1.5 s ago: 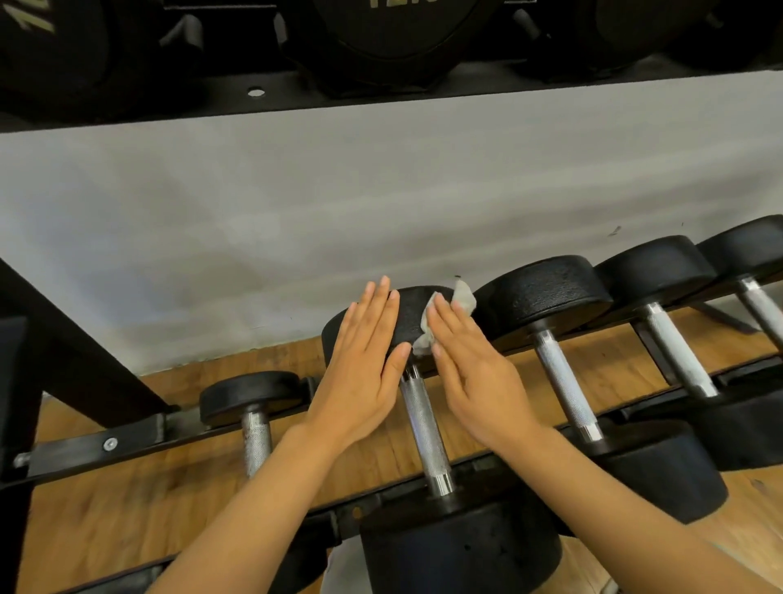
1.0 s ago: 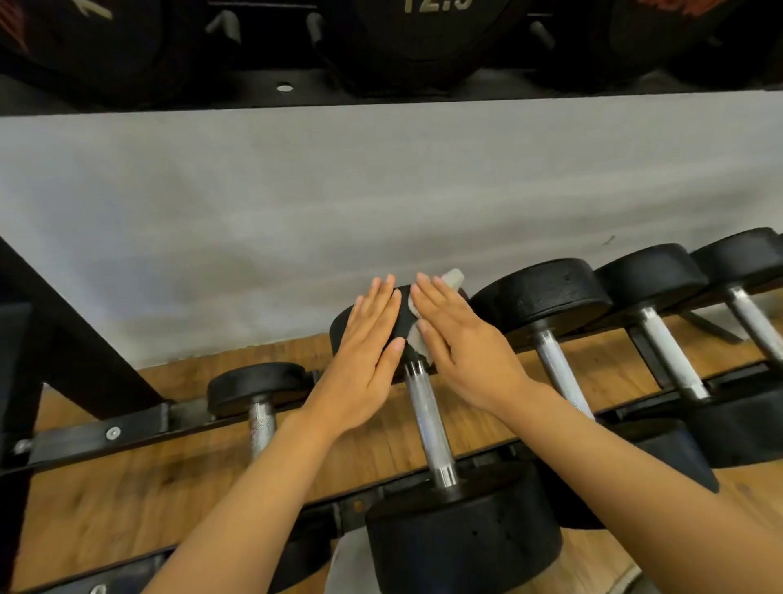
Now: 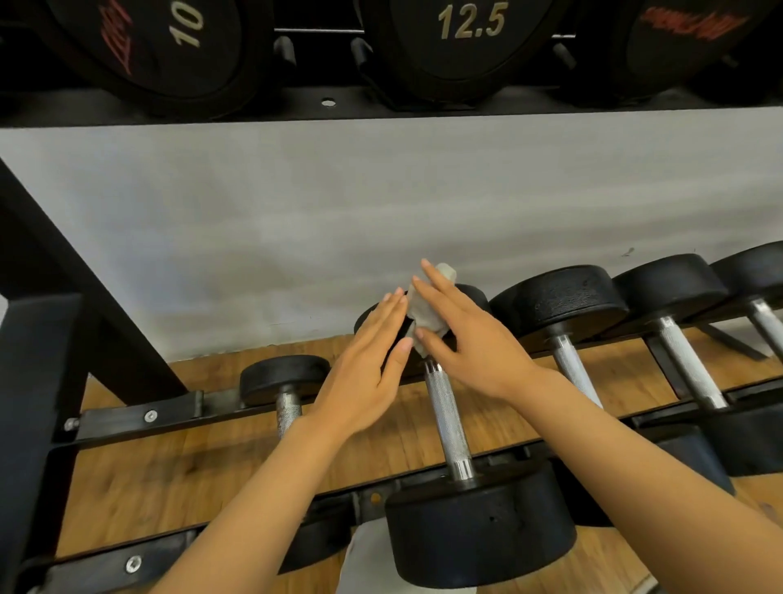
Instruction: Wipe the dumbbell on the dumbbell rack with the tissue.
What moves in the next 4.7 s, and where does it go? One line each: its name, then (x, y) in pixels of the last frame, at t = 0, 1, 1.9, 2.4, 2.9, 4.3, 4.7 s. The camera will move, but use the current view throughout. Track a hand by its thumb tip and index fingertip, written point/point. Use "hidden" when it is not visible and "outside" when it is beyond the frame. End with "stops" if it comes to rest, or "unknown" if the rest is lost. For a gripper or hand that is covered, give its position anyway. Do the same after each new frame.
white tissue: (427, 306) (427, 303) (405, 316) (429, 311) (413, 324) (437, 440) (426, 397)
left hand: (411, 338)/(406, 292) (433, 326)/(430, 289) (409, 330)/(399, 289) (424, 338)/(423, 302) (409, 359)/(397, 305) (390, 347)/(388, 309) (389, 349)/(389, 308)
right hand: (417, 326)/(414, 274) (442, 354)/(450, 292) (440, 362)/(451, 294) (436, 343)/(431, 293) (424, 347)/(407, 321) (458, 468)/(444, 471) (444, 433)/(425, 425)

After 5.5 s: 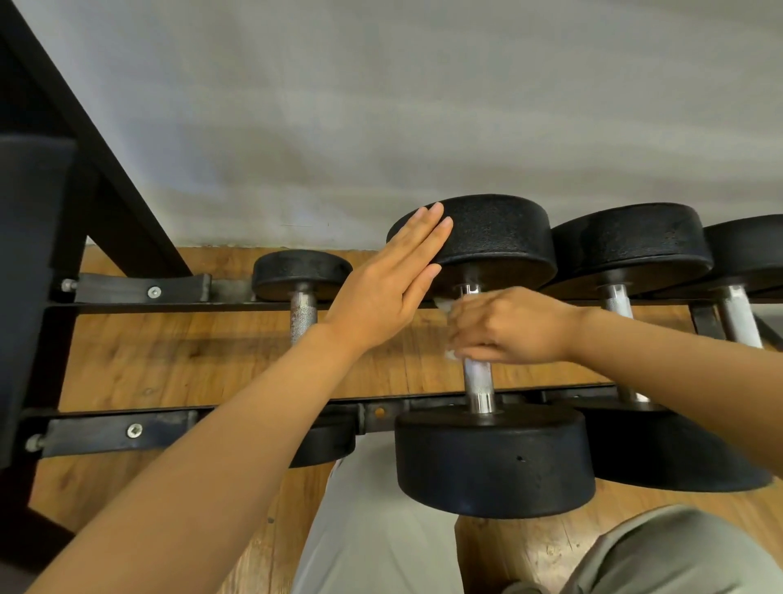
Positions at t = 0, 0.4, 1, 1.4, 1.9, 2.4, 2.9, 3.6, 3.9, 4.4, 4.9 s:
white tissue: (451, 326) (463, 371) (462, 368) (463, 367) (462, 338) (460, 313) (456, 350) (489, 308) (495, 363) (508, 364) (497, 361)
left hand: (433, 262)/(438, 216) (433, 261)/(437, 219) (433, 262)/(440, 216) (431, 261)/(438, 216) (436, 261)/(439, 216) (437, 259)/(443, 211) (474, 260)/(493, 216) (485, 253)/(509, 218) (483, 254)/(513, 218) (488, 261)/(518, 217) (485, 237)/(514, 219)
right hand: (456, 354)/(453, 354) (479, 397)/(459, 394) (487, 385)/(456, 377) (490, 393)/(458, 380) (483, 370)/(454, 353) (480, 339)/(454, 317) (482, 375)/(450, 365) (486, 332)/(483, 316) (477, 374)/(482, 356) (465, 343)/(501, 355) (483, 353)/(511, 368)

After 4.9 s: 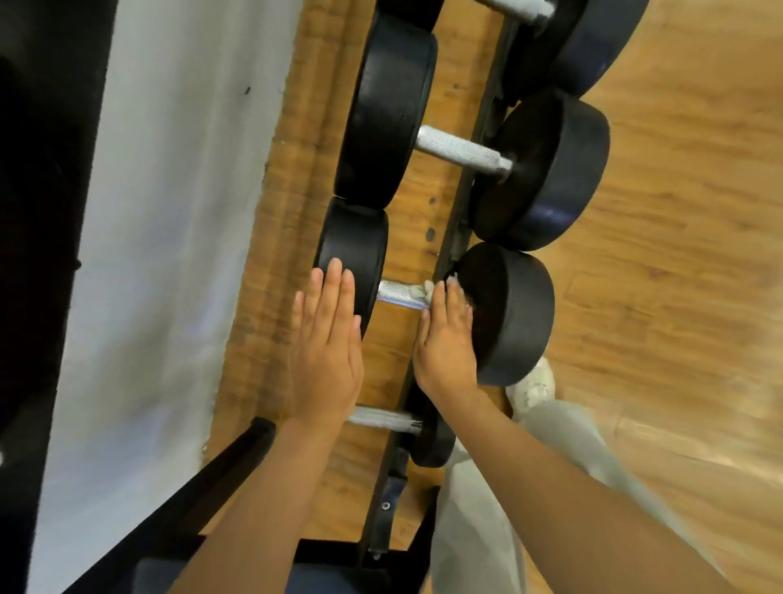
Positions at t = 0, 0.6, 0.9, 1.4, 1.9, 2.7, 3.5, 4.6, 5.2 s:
white tissue: (436, 290) (434, 292) (386, 281) (425, 288) (431, 286) (407, 287) (392, 284) (527, 317) (512, 308)
right hand: (428, 306)/(443, 275) (434, 307)/(440, 280) (409, 301)/(397, 259) (425, 301)/(436, 271) (426, 298)/(434, 270) (414, 283)/(415, 273) (396, 303)/(402, 279) (537, 352)/(531, 323) (504, 324)/(519, 272)

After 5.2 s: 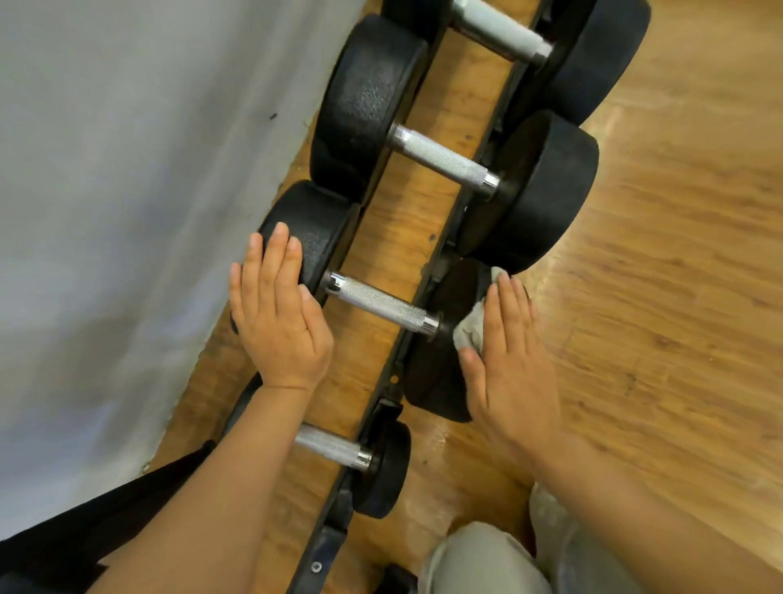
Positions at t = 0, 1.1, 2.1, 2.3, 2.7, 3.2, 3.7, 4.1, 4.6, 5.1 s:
white tissue: (478, 318) (460, 337) (455, 369) (487, 312) (465, 351) (470, 369) (472, 377) (487, 364) (450, 354) (273, 414)
left hand: (293, 282)/(285, 234) (292, 277)/(282, 233) (290, 279)/(281, 233) (291, 278)/(282, 232) (292, 275)/(284, 232) (296, 276)/(285, 232) (296, 277)/(287, 234) (296, 280)/(286, 231) (301, 279)/(282, 226) (271, 457)/(233, 433)
right hand: (465, 332)/(492, 283) (437, 347)/(477, 287) (433, 407)/(437, 354) (422, 353)/(463, 290) (435, 385)/(459, 311) (445, 401)/(462, 336) (456, 393)/(472, 322) (479, 391)/(475, 340) (442, 358)/(462, 346) (279, 412)/(282, 404)

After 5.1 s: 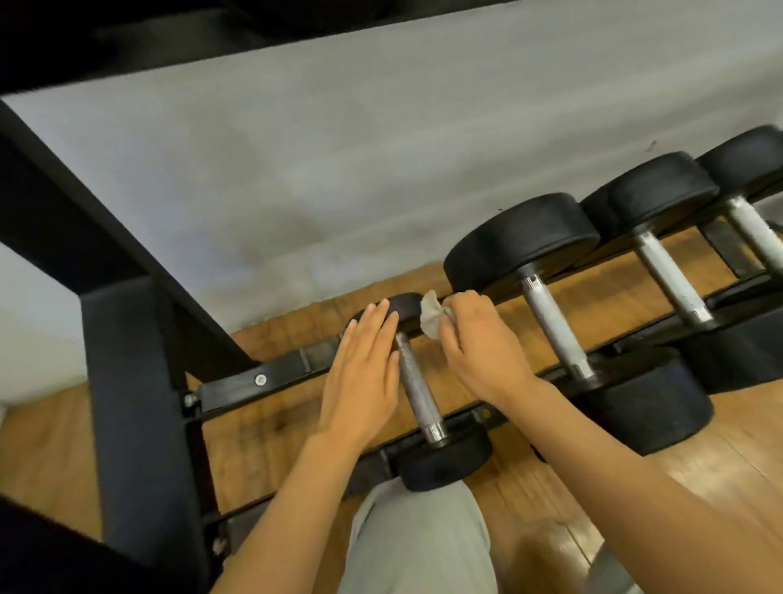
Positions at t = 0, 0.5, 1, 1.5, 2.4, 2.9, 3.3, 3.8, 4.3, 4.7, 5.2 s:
white tissue: (433, 315) (397, 299) (402, 293) (370, 309) (354, 310) (382, 292) (415, 329) (397, 355) (413, 412) (407, 399) (389, 358)
left hand: (396, 348)/(392, 306) (374, 362)/(366, 321) (371, 366)/(362, 326) (367, 367)/(363, 325) (357, 371)/(349, 334) (370, 364)/(361, 321) (368, 362)/(363, 318) (361, 358)/(362, 318) (359, 355)/(377, 315) stops
right hand: (443, 315)/(443, 315) (385, 337)/(391, 301) (398, 320)/(404, 287) (383, 334)/(364, 305) (378, 347)/(349, 320) (397, 325)/(387, 283) (398, 374)/(410, 318) (398, 405)/(382, 375) (436, 432)/(415, 432) (424, 416)/(406, 416) (409, 386)/(390, 377)

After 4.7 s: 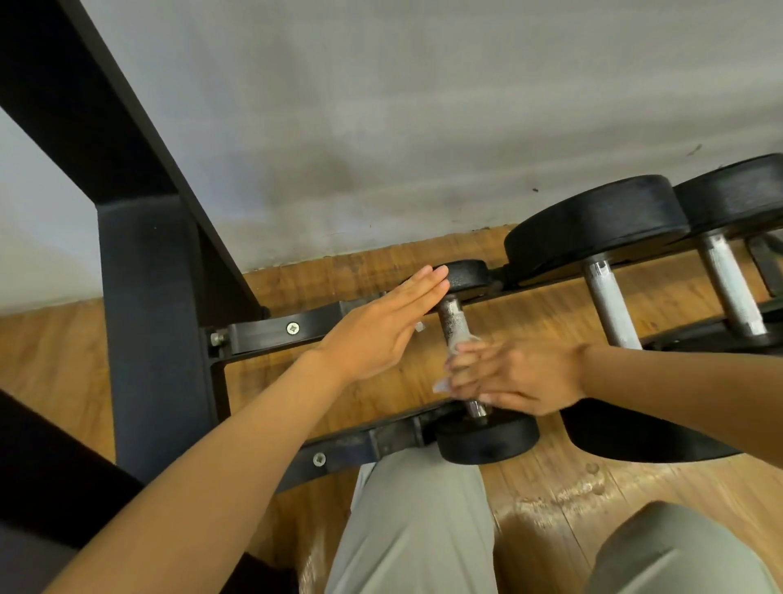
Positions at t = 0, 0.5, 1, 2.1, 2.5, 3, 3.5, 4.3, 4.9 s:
white tissue: (455, 370) (441, 325) (435, 326) (448, 331) (467, 399) (456, 387) (458, 387) (453, 331) (454, 326)
left hand: (412, 313)/(439, 277) (414, 312)/(439, 276) (413, 312)/(438, 276) (423, 316)/(435, 277) (426, 315)/(432, 280) (436, 319)/(436, 278) (435, 328)/(444, 275) (434, 317)/(450, 274) (430, 305)/(452, 272)
right hand: (475, 390)/(450, 387) (462, 358)/(437, 345) (458, 346)/(432, 331) (483, 343)/(445, 325) (501, 392)/(464, 397) (489, 384)/(452, 385) (495, 398)/(453, 395) (455, 343)/(478, 306) (448, 349)/(481, 329)

